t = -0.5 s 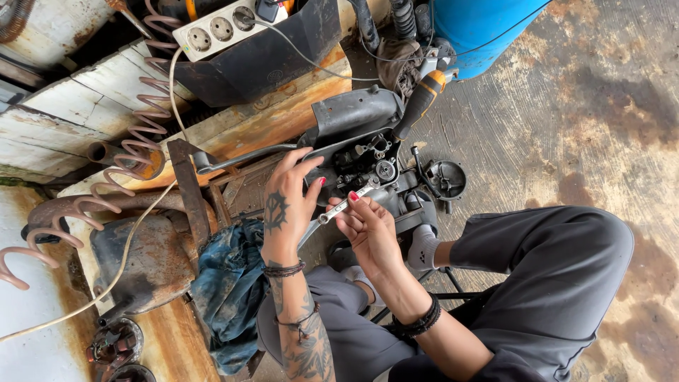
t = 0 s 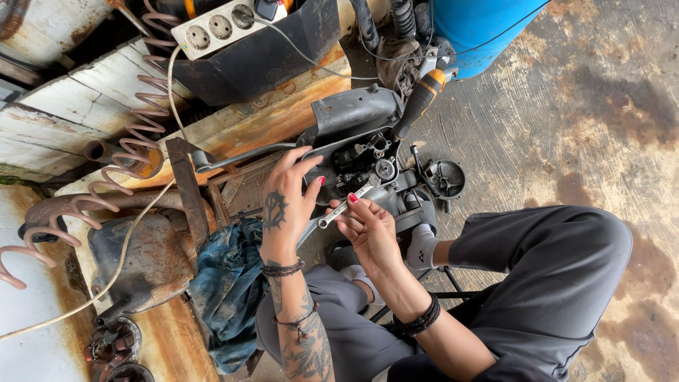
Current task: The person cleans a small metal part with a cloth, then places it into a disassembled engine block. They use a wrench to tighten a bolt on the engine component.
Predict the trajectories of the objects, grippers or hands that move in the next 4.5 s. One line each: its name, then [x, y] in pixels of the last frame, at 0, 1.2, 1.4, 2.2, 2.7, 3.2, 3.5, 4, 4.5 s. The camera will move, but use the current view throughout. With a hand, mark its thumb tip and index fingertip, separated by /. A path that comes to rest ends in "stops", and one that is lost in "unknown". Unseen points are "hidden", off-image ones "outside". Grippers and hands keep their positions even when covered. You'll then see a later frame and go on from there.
silver combination wrench: [348, 203] [387, 221] [397, 226] [397, 218] [396, 201] [401, 206] [393, 206] [410, 195] [419, 182]
right hand: [351, 197]/[350, 207] [383, 214]/[385, 214] [397, 222]/[387, 215] [388, 207]/[383, 213] [396, 204]/[393, 189] [401, 204]/[388, 190] [390, 211]/[383, 194] [407, 198]/[391, 189] [421, 182]/[402, 175]

